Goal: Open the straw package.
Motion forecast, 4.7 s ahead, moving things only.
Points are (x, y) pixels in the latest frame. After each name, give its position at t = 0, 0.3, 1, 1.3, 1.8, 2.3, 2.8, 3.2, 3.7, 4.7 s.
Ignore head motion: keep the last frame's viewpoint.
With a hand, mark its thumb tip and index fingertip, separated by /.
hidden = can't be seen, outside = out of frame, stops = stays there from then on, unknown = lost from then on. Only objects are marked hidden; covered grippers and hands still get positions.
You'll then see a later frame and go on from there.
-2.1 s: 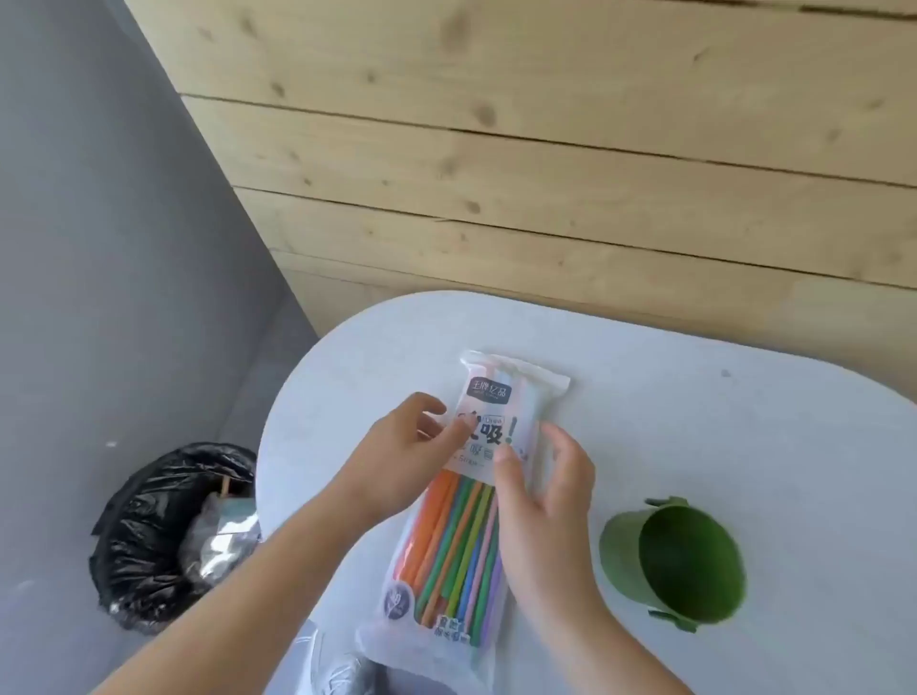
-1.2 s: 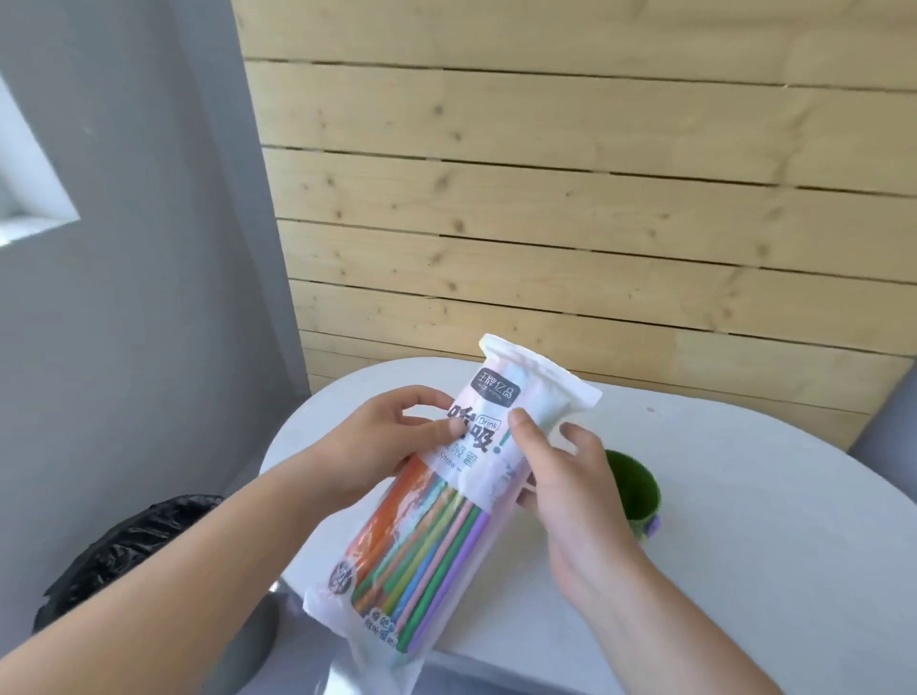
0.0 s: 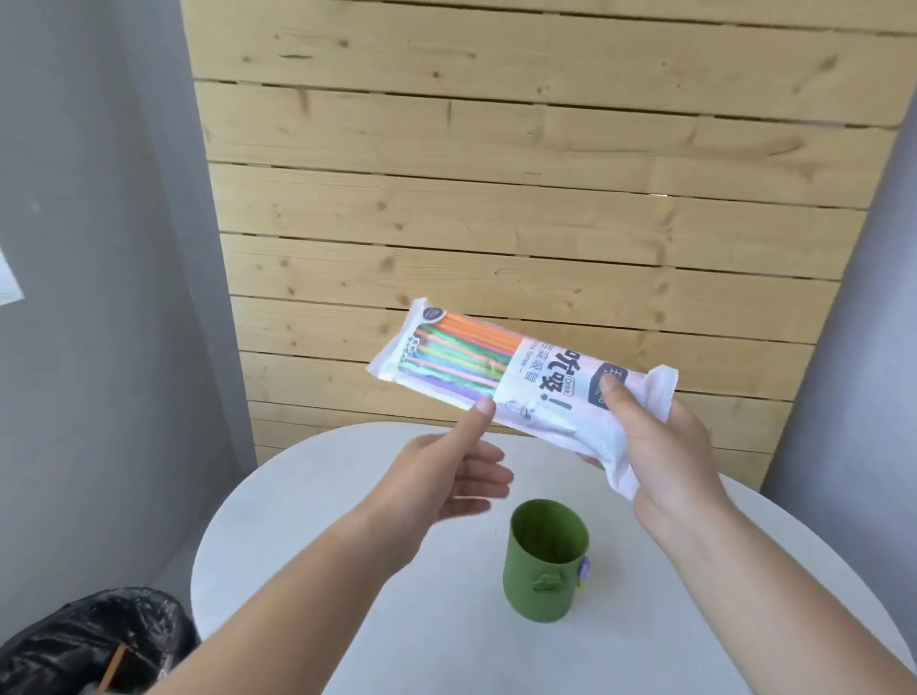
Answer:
plastic straw package: (523, 384) (423, 403) (445, 458) (470, 491) (454, 472) (458, 473) (454, 478) (462, 476) (460, 484) (437, 426)
left hand: (495, 406)/(500, 460) (463, 377)/(493, 388) (440, 422)/(412, 447) (494, 459)/(473, 467) (492, 482)/(474, 481) (475, 469)/(472, 482) (467, 462)/(473, 480) (468, 462)/(464, 483) (458, 450)/(460, 475) (409, 421)/(474, 488)
right hand: (601, 378)/(597, 376) (533, 408)/(509, 409) (528, 432)/(519, 435) (502, 440)/(492, 446) (489, 446)/(475, 438) (490, 450)/(473, 438) (479, 459)/(475, 481) (483, 455)/(477, 478) (487, 450)/(492, 458) (546, 400)/(514, 401)

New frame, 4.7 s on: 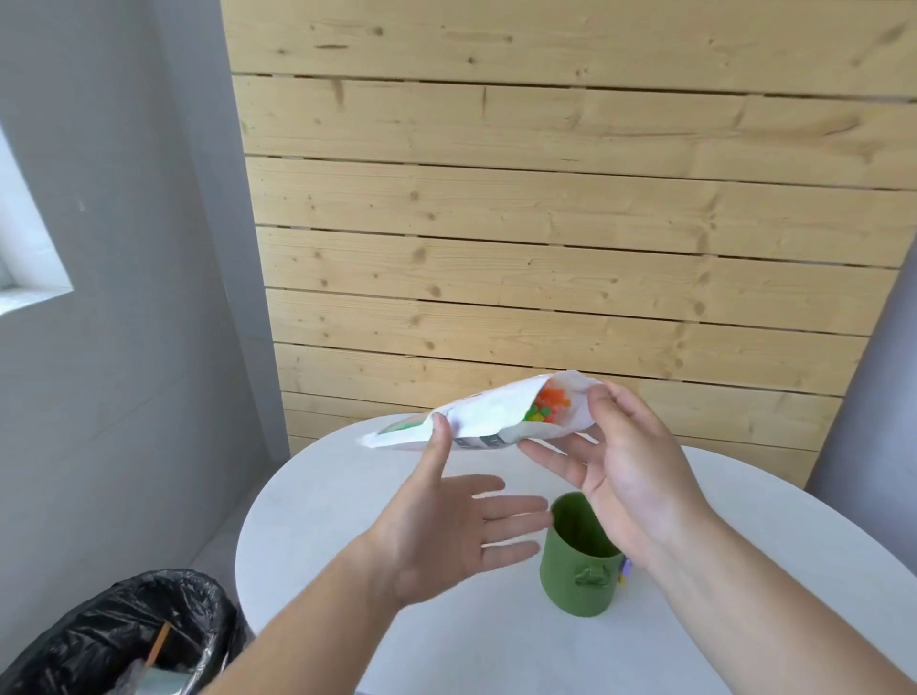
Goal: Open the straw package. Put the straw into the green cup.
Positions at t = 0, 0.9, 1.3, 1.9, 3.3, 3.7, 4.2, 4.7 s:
plastic straw package: (487, 413) (425, 328) (447, 304) (392, 337) (360, 396) (404, 407) (396, 412) (409, 414)
yellow and green straw pair: hidden hidden (582, 444) (574, 433) (676, 467) (653, 455) (684, 425) (631, 459)
left hand: (450, 410)/(512, 479) (478, 314)/(455, 313) (510, 315)/(476, 307) (454, 322)/(418, 326) (408, 369)/(383, 379) (447, 384)/(434, 388) (442, 386)/(430, 391) (453, 387)/(441, 394)
right hand: (592, 389)/(559, 390) (578, 407)/(527, 424) (577, 417)/(525, 434) (567, 407)/(558, 430) (738, 418)/(755, 420) (676, 386)/(688, 396) (727, 329)/(727, 357) (628, 374)/(638, 395)

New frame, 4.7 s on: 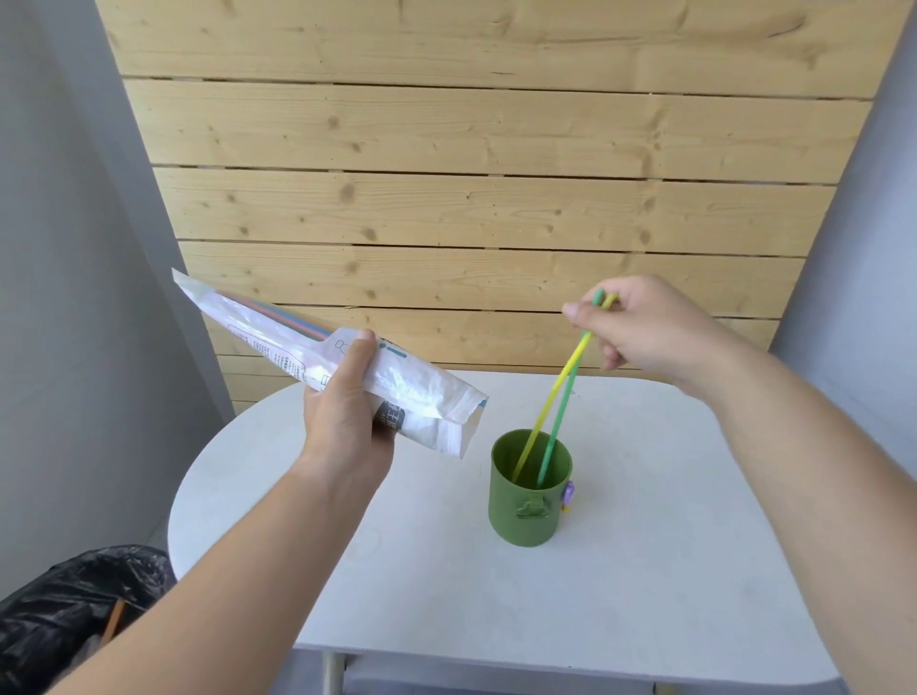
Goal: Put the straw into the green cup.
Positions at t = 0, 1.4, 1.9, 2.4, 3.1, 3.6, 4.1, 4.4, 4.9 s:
plastic straw package: (337, 364) (320, 255) (304, 313) (286, 347) (289, 359) (289, 358) (258, 367) (253, 370) (267, 368)
yellow and green straw pair: (562, 390) (524, 394) stops
bunch of blue, pink and green straws: hidden (497, 405) (481, 396) (473, 373) (487, 362) (489, 374) (520, 348) (584, 350) (635, 385)
left hand: (380, 332)/(373, 341) (404, 266)/(359, 255) (358, 291)/(341, 296) (338, 317)/(316, 332) (338, 324)/(319, 340) (340, 325)/(316, 341) (314, 329)/(294, 346) (311, 332)/(288, 350) (323, 333)/(302, 348)
right hand: (563, 305)/(575, 325) (504, 365)/(447, 409) (487, 372)/(465, 397) (510, 331)/(506, 377) (515, 333)/(516, 362) (520, 346)/(513, 369) (592, 322)/(593, 333) (675, 311)/(681, 331) (712, 322)/(729, 346)

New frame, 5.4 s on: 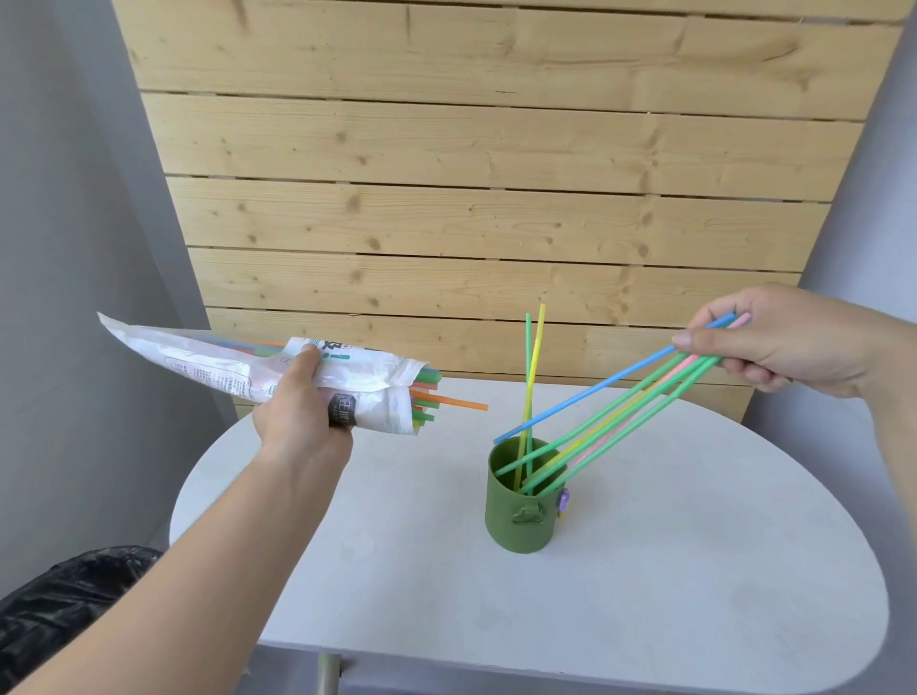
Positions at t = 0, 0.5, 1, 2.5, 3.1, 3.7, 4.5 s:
plastic straw package: (275, 375) (279, 377) (282, 378) (296, 281) (290, 322) (274, 357) (259, 364)
bunch of blue, pink and green straws: (625, 401) (633, 408) (570, 389) (531, 395) stops
bunch of green, orange, blue and pink straws: hidden hidden hidden (475, 412) (465, 398) (464, 365) (487, 347)
left hand: (327, 345)/(307, 358) (333, 347)/(315, 357) (336, 346)/(321, 355) (359, 282)/(326, 279) (343, 309)/(323, 306) (327, 327)/(317, 333) (311, 333)/(303, 340)
right hand: (666, 342)/(688, 364) (681, 351)/(704, 371) (582, 317)/(606, 324) (492, 376)/(461, 416) (473, 385)/(465, 404) (509, 341)/(509, 366) (556, 318)/(560, 341)

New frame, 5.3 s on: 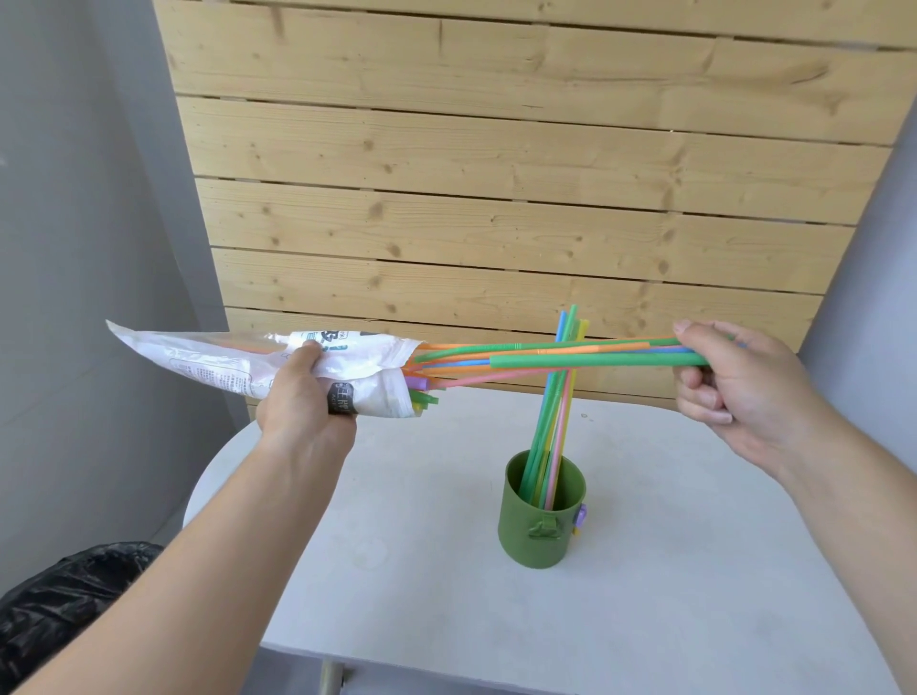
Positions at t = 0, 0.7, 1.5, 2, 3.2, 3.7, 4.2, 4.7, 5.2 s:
plastic straw package: (275, 368) (282, 373) (310, 370) (331, 378) (366, 388) (362, 389) (353, 380) (362, 290) (345, 322)
bunch of green, orange, blue and pink straws: (559, 357) (608, 365) (669, 366) (692, 371) (597, 390) (562, 410) (574, 370) stops
bunch of purple, orange and green straws: hidden hidden hidden hidden hidden hidden hidden (511, 457) (516, 438)
left hand: (332, 343)/(315, 352) (340, 348)/(323, 355) (364, 346)/(355, 348) (379, 352)/(372, 354) (414, 366)/(407, 367) (408, 366)/(402, 369) (395, 352)/(393, 356) (427, 303)/(387, 290) (403, 320)/(375, 314)
right hand: (673, 325)/(688, 345) (740, 339)/(751, 356) (779, 287)/(797, 309) (806, 289)/(825, 311) (626, 301)/(646, 306) (575, 268)/(589, 319) (610, 256)/(609, 325) (531, 406)/(501, 448) (529, 408)/(511, 435)

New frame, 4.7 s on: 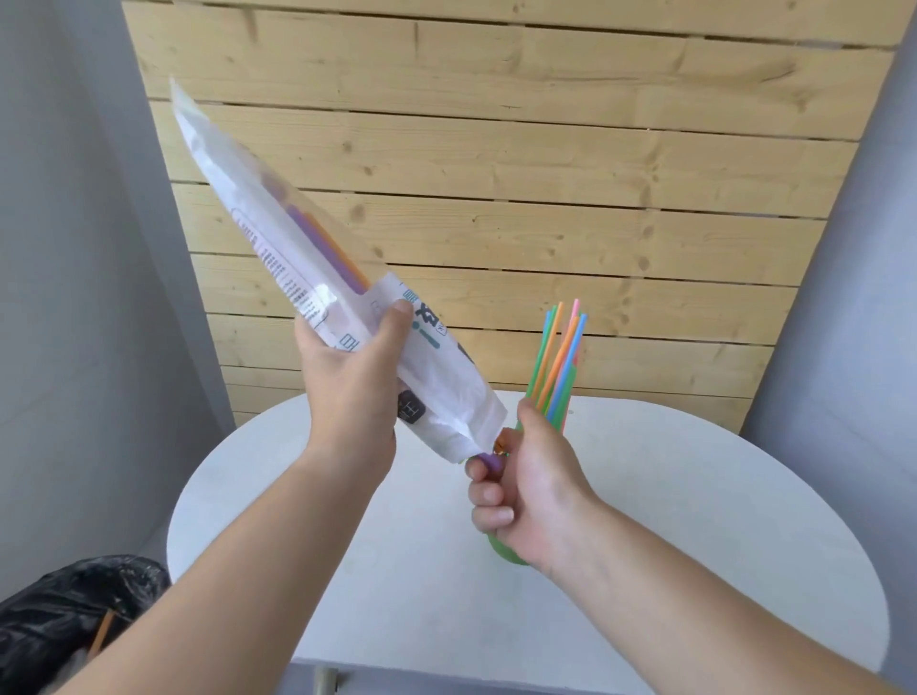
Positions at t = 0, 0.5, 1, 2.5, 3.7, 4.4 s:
plastic straw package: (341, 294) (326, 327) (311, 363) (289, 372) (320, 365) (326, 366)
bunch of purple, orange and green straws: (496, 456) (499, 437) (493, 413) (540, 373) (655, 354) (601, 377)
left hand: (406, 305)/(367, 294) (383, 322)/(356, 317) (366, 343)/(345, 343) (345, 353)/(330, 358) (371, 343)/(359, 347) (376, 345)/(365, 347)
right hand: (514, 405)/(485, 447) (512, 407)/(494, 435) (513, 391)/(503, 413) (618, 337)/(619, 365) (762, 294)/(767, 327) (625, 309)/(654, 327)

